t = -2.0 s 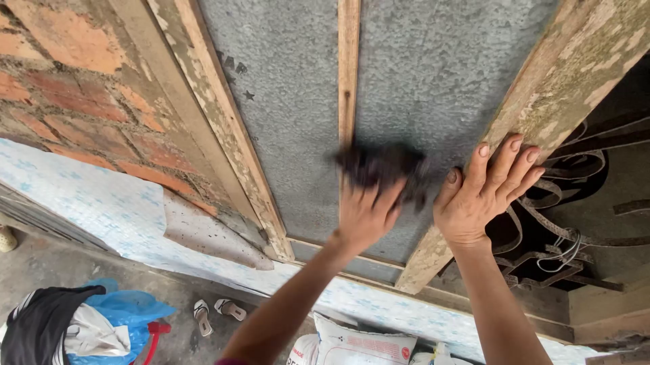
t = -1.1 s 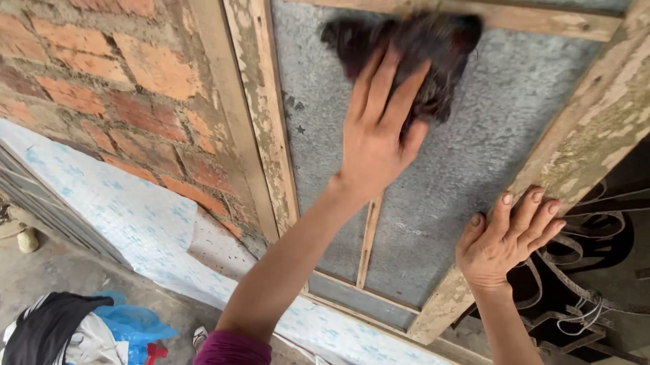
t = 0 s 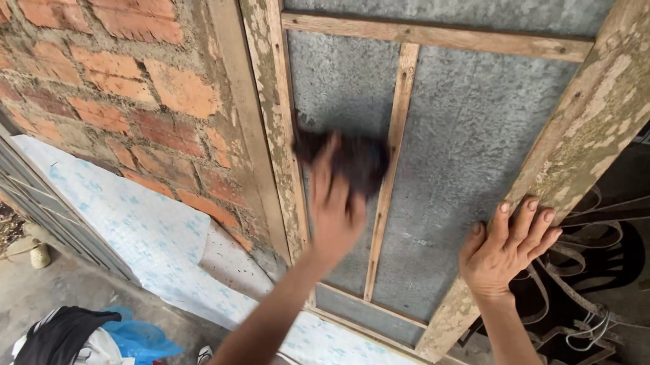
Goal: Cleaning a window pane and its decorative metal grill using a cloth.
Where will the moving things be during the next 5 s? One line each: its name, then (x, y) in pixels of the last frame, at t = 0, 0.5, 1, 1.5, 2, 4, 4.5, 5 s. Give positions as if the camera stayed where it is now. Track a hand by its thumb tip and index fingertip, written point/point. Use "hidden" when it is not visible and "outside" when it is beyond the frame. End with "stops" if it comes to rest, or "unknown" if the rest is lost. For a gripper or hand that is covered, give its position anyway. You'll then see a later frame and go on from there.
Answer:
dark cleaning cloth: (343, 160) (348, 153) (337, 292) (316, 107) (317, 200) outside outside outside
left hand: (357, 185)/(353, 162) (373, 182)/(368, 152) (350, 316)/(353, 294) (345, 134)/(337, 111) (346, 222)/(330, 205) outside outside outside
right hand: (482, 223)/(507, 199) (478, 230)/(500, 205) (474, 240)/(495, 215) (473, 233)/(492, 207) (471, 238)/(490, 217) unknown

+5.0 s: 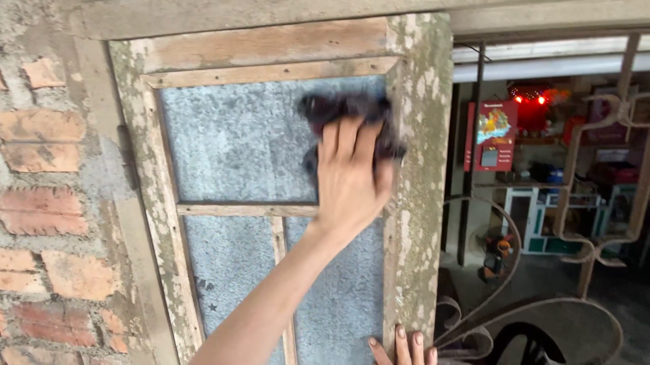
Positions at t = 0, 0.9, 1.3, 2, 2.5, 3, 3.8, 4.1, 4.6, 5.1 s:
dark cleaning cloth: (350, 130) (402, 316) (433, 84) (411, 245) (329, 57) (166, 84) (430, 43) (485, 31) (423, 285) (404, 182)
left hand: (378, 158)/(372, 127) (394, 335)/(400, 291) (348, 224)/(347, 191) (357, 247)/(347, 205) (360, 241)/(351, 206) (365, 249)/(352, 213) (359, 252)/(353, 213) stops
right hand: (375, 352)/(375, 336) outside (416, 131)/(452, 60) (437, 263)/(438, 228) (334, 91)/(348, 53) (187, 85)/(169, 65) (439, 82)/(457, 34) (496, 76)/(503, 2) (444, 269)/(413, 263) (425, 201)/(423, 172)

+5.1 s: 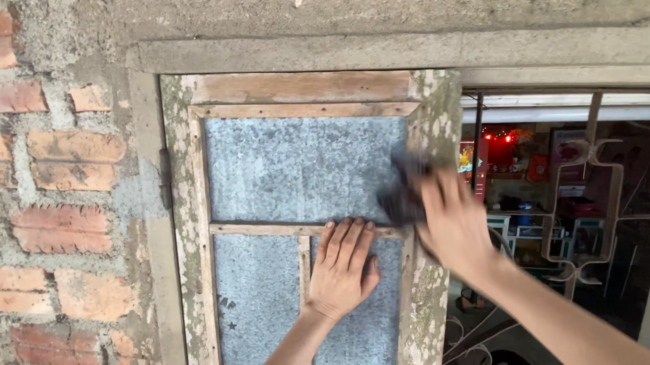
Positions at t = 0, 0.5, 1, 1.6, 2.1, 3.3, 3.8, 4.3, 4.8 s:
dark cleaning cloth: (408, 193) (360, 156) (250, 139) (177, 162) (231, 308) (318, 227) (342, 233) outside (340, 311)
left hand: (372, 257)/(368, 222) (374, 255)/(370, 222) (378, 258)/(370, 228) (384, 244)/(380, 218) (380, 254)/(376, 220) (388, 264)/(382, 237) (272, 251)/(257, 223) (262, 236)/(243, 203) (261, 237)/(241, 206)
right hand: (426, 210)/(426, 184) (365, 191)/(363, 135) (267, 164)/(252, 117) (192, 187)/(161, 146) (239, 305)/(210, 301) (329, 249)/(307, 216) (357, 255)/(325, 222) outside (365, 326)/(360, 299)

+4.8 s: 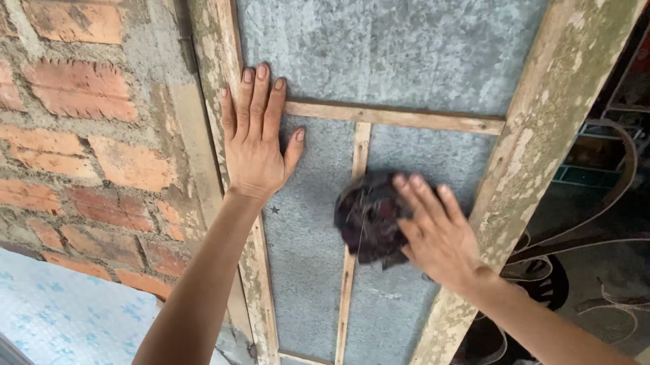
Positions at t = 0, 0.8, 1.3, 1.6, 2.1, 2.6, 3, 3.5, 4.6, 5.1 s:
dark cleaning cloth: (378, 218) (320, 170) (326, 157) (323, 173) (310, 327) (267, 275) (260, 191) (258, 313) (299, 333) (290, 293)
left hand: (299, 126)/(277, 81) (289, 128)/(273, 90) (278, 127)/(279, 91) (292, 133)/(287, 94) (290, 185)/(268, 151) (244, 259)/(233, 236) (281, 212)/(254, 195) (269, 324)/(256, 319) (317, 348)/(317, 343) (300, 307)/(301, 295)
right hand: (402, 237)/(402, 209) (327, 180)/(310, 146) (314, 165)/(298, 156) (301, 177)/(298, 171) (307, 341)/(297, 333) (292, 230)/(288, 176) (331, 164)/(334, 127) (340, 174)/(334, 139) (342, 174)/(336, 142) (347, 166)/(341, 141)

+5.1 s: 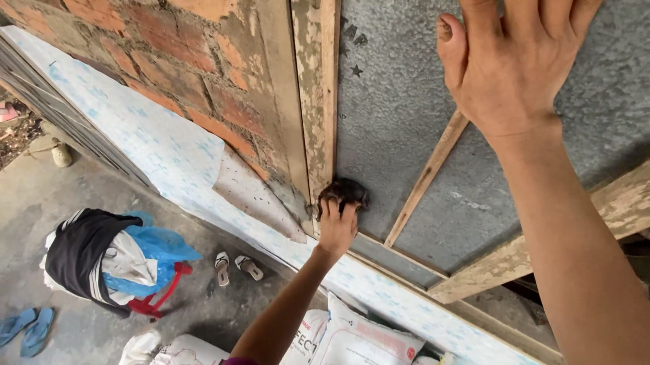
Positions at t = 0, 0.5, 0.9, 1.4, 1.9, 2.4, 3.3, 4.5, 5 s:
dark cleaning cloth: (343, 197) (456, 172) (402, 243) (583, 154) (477, 240) (426, 268) (430, 272) (355, 220) (399, 275)
left hand: (352, 213)/(355, 202) (444, 205)/(455, 187) (408, 253)/(420, 247) (563, 162)/(581, 133) (490, 255)/(484, 239) (425, 282)/(441, 276) (423, 261)/(426, 251) (359, 214)/(360, 210) (401, 263)/(407, 257)
right hand: (465, 33)/outside (456, 29)/outside (524, 81)/(521, 52) outside outside outside outside unknown

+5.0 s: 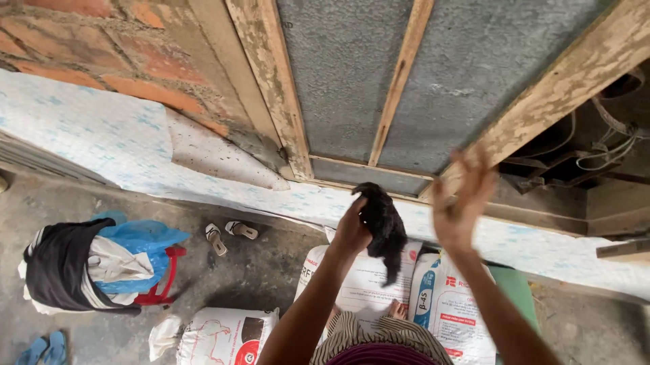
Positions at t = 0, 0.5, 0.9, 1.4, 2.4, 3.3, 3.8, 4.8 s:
dark cleaning cloth: (382, 223) (415, 192) (323, 191) (377, 190) (505, 170) (461, 212) (637, 153) hidden
wood-framed window shutter: (408, 56) (408, 56) (408, 56) (408, 56) (408, 56) (363, 40) (362, 1) hidden
left hand: (381, 212)/(386, 204) (338, 213)/(347, 212) (318, 224)/(323, 222) (318, 229)/(324, 226) (359, 206)/(360, 201) (380, 190)/(384, 196) (382, 197)/(383, 205) unknown
right hand: (437, 181)/(475, 167) (426, 189)/(420, 184) (350, 184)/(345, 178) (389, 187)/(379, 182) (525, 179)/(522, 169) (448, 219)/(464, 212) (583, 180)/(633, 164) unknown

